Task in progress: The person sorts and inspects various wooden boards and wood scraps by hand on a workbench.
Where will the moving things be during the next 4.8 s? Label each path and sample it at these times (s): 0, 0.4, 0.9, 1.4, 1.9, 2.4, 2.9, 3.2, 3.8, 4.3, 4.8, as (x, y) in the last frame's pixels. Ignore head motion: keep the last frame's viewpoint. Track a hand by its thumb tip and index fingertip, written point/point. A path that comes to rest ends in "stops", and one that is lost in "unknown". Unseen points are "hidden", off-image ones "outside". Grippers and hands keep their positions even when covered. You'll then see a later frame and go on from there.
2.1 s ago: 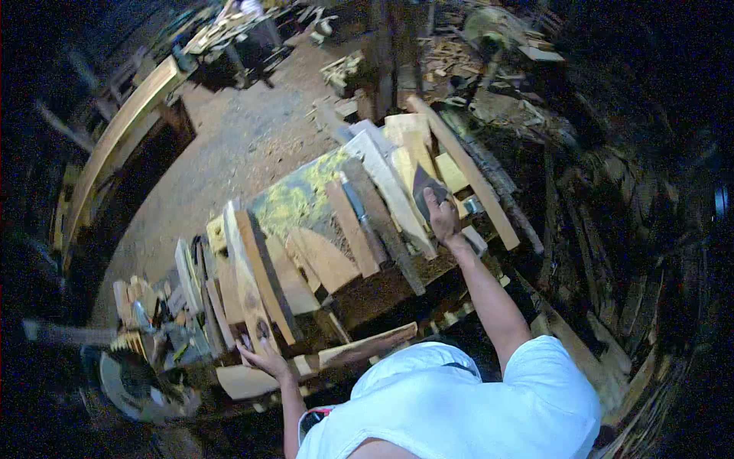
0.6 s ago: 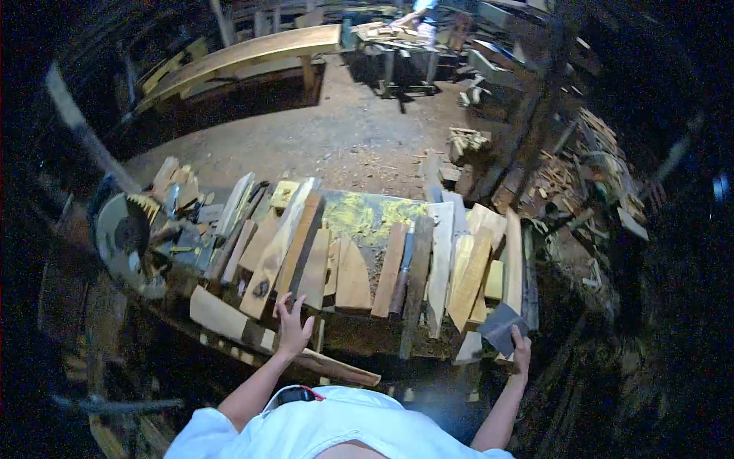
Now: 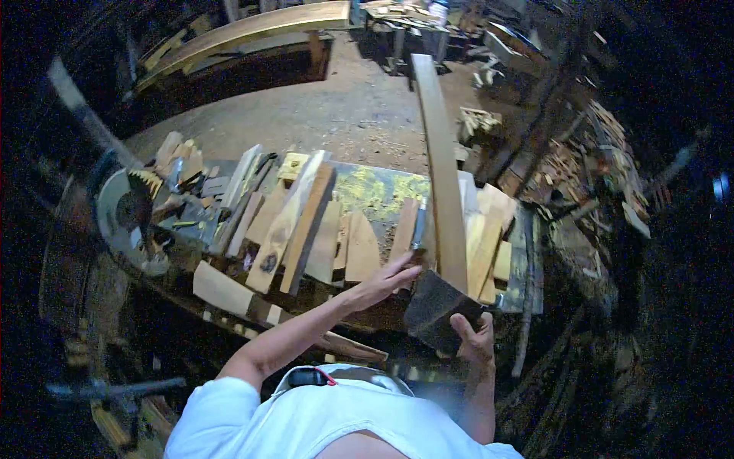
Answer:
dark sandpaper sheet: (440, 312) (389, 289) (464, 286) (421, 228) (337, 264) (351, 257) (445, 220) (455, 238) (449, 247) stops
long pale wooden strip: (443, 184) (357, 210) (341, 282) (304, 285) (304, 283) (299, 286) (321, 291) (290, 242) (291, 222) (288, 212) (285, 199)
wide yellow wooden board: (473, 239) (473, 239) (473, 239) (473, 239) (473, 239) (473, 239) (473, 239) (473, 239) (473, 239) (492, 246) (495, 245)
left hand: (421, 269)/(423, 255) (366, 240)/(366, 241) (285, 328)/(300, 296) (260, 317)/(275, 273) (262, 319)/(274, 279) (264, 320)/(274, 279) (280, 342)/(280, 313) (283, 293)/(280, 276) (288, 257)/(271, 236) (280, 248)/(271, 231) (272, 237)/(263, 216)
right hand: (452, 314)/(452, 315) (405, 290)/(398, 294) (469, 286)/(463, 280) (418, 254)/(412, 227) (351, 288)/(335, 260) (360, 280)/(344, 254) (425, 233)/(432, 228) (446, 256)/(452, 235) (457, 279)/(475, 250) (488, 282)/(497, 257) (493, 278)/(502, 263)

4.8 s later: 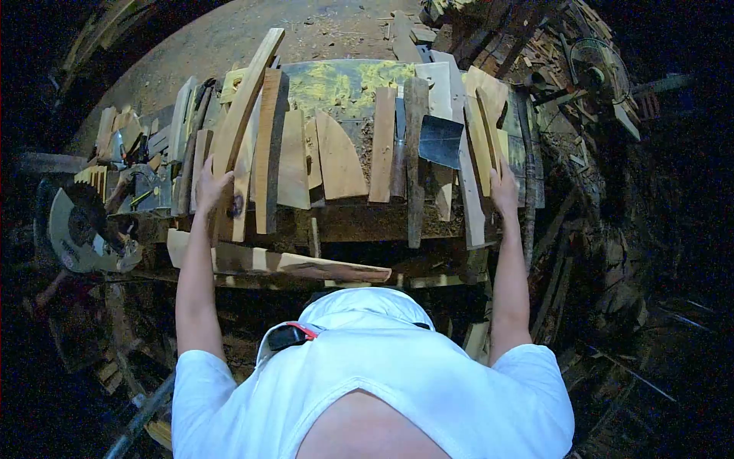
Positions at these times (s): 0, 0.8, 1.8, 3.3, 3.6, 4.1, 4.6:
long pale wooden strip: (233, 126) (263, 127) (329, 133) stops
pale board with dark knot: (244, 172) (244, 172) (244, 172) (238, 163) (237, 144) stops
narrow golden board with angled end: (479, 142) (449, 122) (456, 139) stops
left hand: (231, 175)/(214, 155) (272, 167)/(244, 153) (305, 215)/(301, 198) (236, 218)/(250, 215) (234, 194)/(248, 198) (284, 224)/(292, 222) (336, 217)/(340, 205)
right hand: (494, 173)/(502, 155) (446, 165)/(461, 147) (380, 195)/(371, 172) (366, 195)/(368, 164) (373, 200)/(367, 168) (384, 192)/(376, 175) (372, 157)/(396, 137)

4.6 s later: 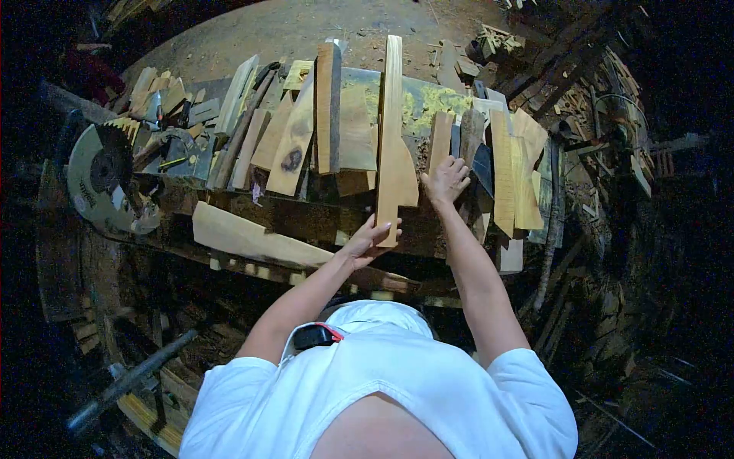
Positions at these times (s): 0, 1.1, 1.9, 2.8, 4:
long pale wooden strip: (391, 140) (398, 133) (402, 125) stops
short reddish wooden block: (439, 151) (502, 184) (315, 255) (231, 248) (253, 247)
left hand: (390, 222)/(392, 213) (438, 216)/(430, 219) (288, 269)/(283, 266) (257, 258)/(268, 246) (263, 248)/(256, 252)
right hand: (426, 174)/(451, 161) (518, 191)/(497, 188) (358, 287)/(351, 246) (265, 238)/(234, 228) (293, 253)/(262, 239)

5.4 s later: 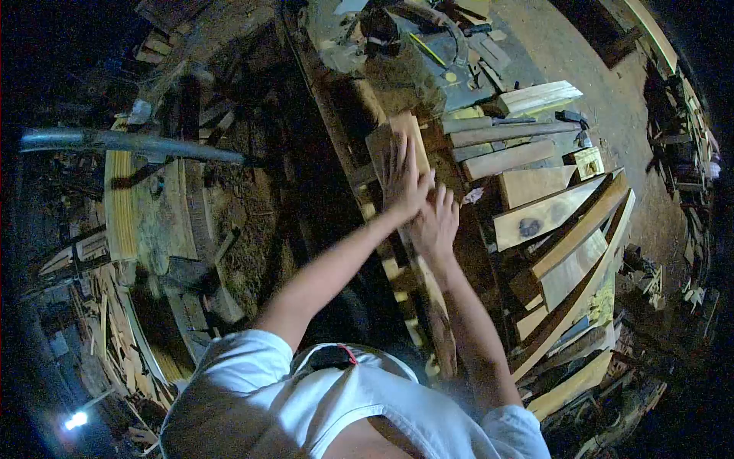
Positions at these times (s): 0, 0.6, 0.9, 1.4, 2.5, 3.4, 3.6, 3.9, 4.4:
short reddish wooden block: (407, 166) (440, 281) (438, 290) (384, 152) (410, 149) (444, 280) (435, 218) (413, 139) (437, 252)
left hand: (431, 173)/(409, 137) (458, 293)/(430, 259) (453, 301)/(426, 268) (388, 142)/(363, 121) (422, 143)/(397, 117) (455, 290)/(436, 256) (446, 226)/(422, 191) (426, 128)/(403, 101) (455, 256)/(424, 214)
right hand: (419, 213)/(421, 194) (445, 318)/(446, 302) (439, 328)/(439, 313) (391, 191)/(387, 170) (419, 188)/(415, 170) (441, 321)/(441, 308) (439, 262)/(437, 250) (421, 172)/(418, 156) (434, 283)/(438, 264)

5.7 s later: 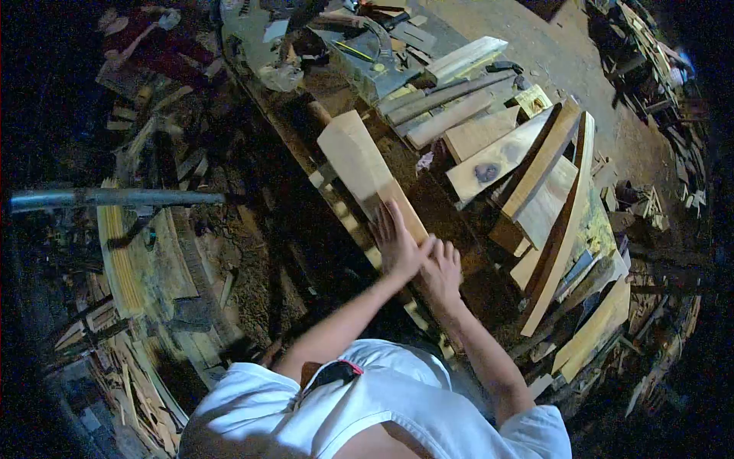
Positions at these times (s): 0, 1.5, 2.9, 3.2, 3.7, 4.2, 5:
short reddish wooden block: (408, 225) (379, 210) (349, 129) (366, 149) (416, 234) (356, 138) (393, 196)
left hand: (434, 234)/(391, 200) (399, 206)/(356, 184) (368, 120)/(332, 102) (382, 141)/(343, 119) (433, 245)/(404, 206) (372, 116)/(335, 90) (410, 202)/(374, 168)
right hand: (421, 263)/(418, 246) (399, 249)/(391, 229) (365, 155)/(358, 139) (381, 179)/(375, 164) (431, 273)/(430, 256) (371, 150)/(365, 131) (411, 232)/(406, 215)

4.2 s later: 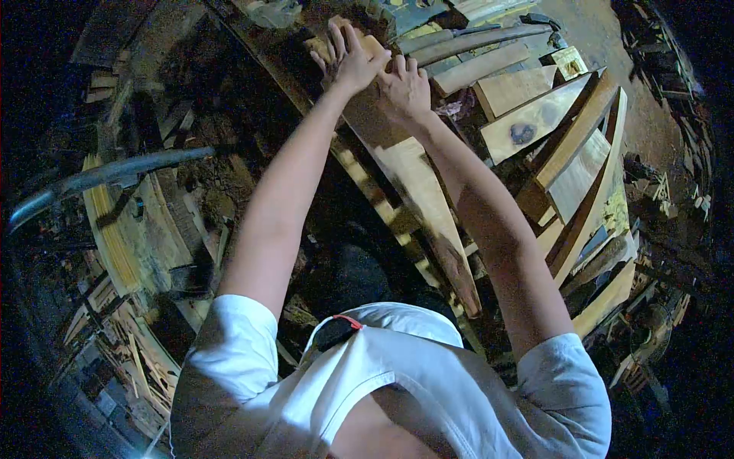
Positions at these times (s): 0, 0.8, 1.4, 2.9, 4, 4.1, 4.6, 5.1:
short reddish wooden block: (369, 80) (415, 150) (401, 138) (426, 204) (429, 192) (413, 158) (381, 81) (439, 204)
left hand: (390, 55)/(344, 24) (436, 159)/(396, 118) (423, 138)/(380, 97) (441, 236)/(418, 186) (450, 220)/(419, 173) (438, 178)/(402, 132) (404, 88)/(366, 53) unknown
right hand: (387, 94)/(379, 72) (432, 191)/(427, 171) (417, 172)/(411, 153) (450, 234)/(427, 207) (440, 235)/(440, 211) (428, 199)/(427, 173) (398, 111)/(397, 92) (455, 237)/(441, 206)

